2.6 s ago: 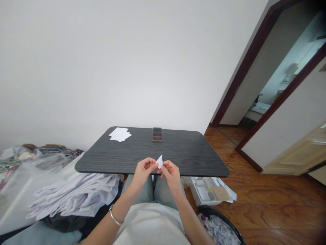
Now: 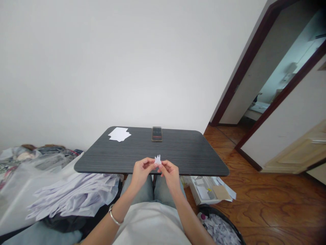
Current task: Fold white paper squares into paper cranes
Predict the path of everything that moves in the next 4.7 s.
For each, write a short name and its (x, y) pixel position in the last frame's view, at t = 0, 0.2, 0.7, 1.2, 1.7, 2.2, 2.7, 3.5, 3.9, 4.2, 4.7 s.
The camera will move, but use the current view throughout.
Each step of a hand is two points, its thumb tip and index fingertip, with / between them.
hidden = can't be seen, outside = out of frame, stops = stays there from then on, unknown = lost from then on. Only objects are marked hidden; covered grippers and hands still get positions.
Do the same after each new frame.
left hand: (158, 165)/(157, 163) (158, 165)/(157, 164) (158, 165)/(157, 163) (158, 164)/(158, 163) (157, 163)/(157, 163) (157, 162)/(156, 165) (158, 164)/(158, 168) (157, 164)/(158, 167) (157, 163)/(156, 168) stops
right hand: (159, 165)/(158, 163) (159, 165)/(158, 163) (160, 165)/(161, 167) (159, 165)/(159, 166) (158, 166)/(158, 168) (157, 166)/(157, 168) (156, 168)/(157, 169) (155, 169)/(156, 171) stops

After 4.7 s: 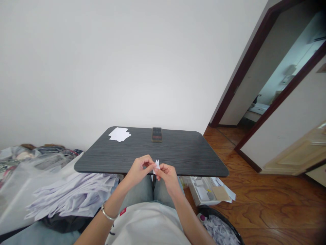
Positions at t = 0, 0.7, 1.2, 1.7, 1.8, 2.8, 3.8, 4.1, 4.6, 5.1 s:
left hand: (157, 165)/(155, 169) (155, 162)/(153, 166) (157, 165)/(156, 165) (156, 164)/(156, 163) (156, 164)/(156, 163) (157, 162)/(154, 166) (157, 162)/(152, 167) (156, 162)/(152, 167) (157, 164)/(153, 164) (158, 166)/(156, 165)
right hand: (155, 169)/(156, 173) (153, 170)/(154, 173) (155, 167)/(155, 170) (154, 169)/(153, 172) (154, 169)/(153, 171) (153, 170)/(154, 173) (154, 169)/(154, 172) (153, 169)/(154, 172) (159, 165)/(162, 162) (158, 166)/(160, 165)

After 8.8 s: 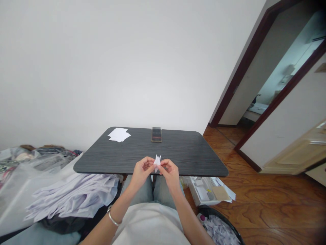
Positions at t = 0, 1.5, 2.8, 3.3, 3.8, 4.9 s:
left hand: (158, 165)/(156, 164) (157, 167)/(154, 165) (156, 164)/(155, 165) (154, 162)/(153, 159) (152, 161)/(149, 157) (152, 161)/(148, 167)
right hand: (158, 166)/(160, 165) (157, 165)/(157, 167) (157, 167)/(157, 163) (158, 167)/(157, 163) (161, 163)/(159, 170) (162, 164)/(162, 171)

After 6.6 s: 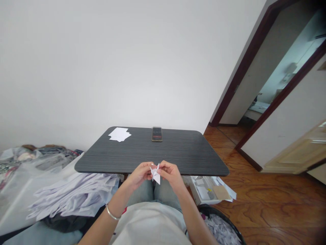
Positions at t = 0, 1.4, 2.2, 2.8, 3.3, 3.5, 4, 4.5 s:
left hand: (157, 166)/(155, 172) (161, 167)/(158, 173) (163, 172)/(161, 178) (163, 175)/(161, 178) (162, 170)/(161, 173) (161, 170)/(160, 172) stops
right hand: (157, 170)/(157, 171) (161, 166)/(159, 167) (163, 172)/(163, 171) (165, 172)/(165, 176) (164, 168)/(163, 172) (163, 169)/(162, 172) (163, 168)/(162, 169) (163, 166)/(162, 168)

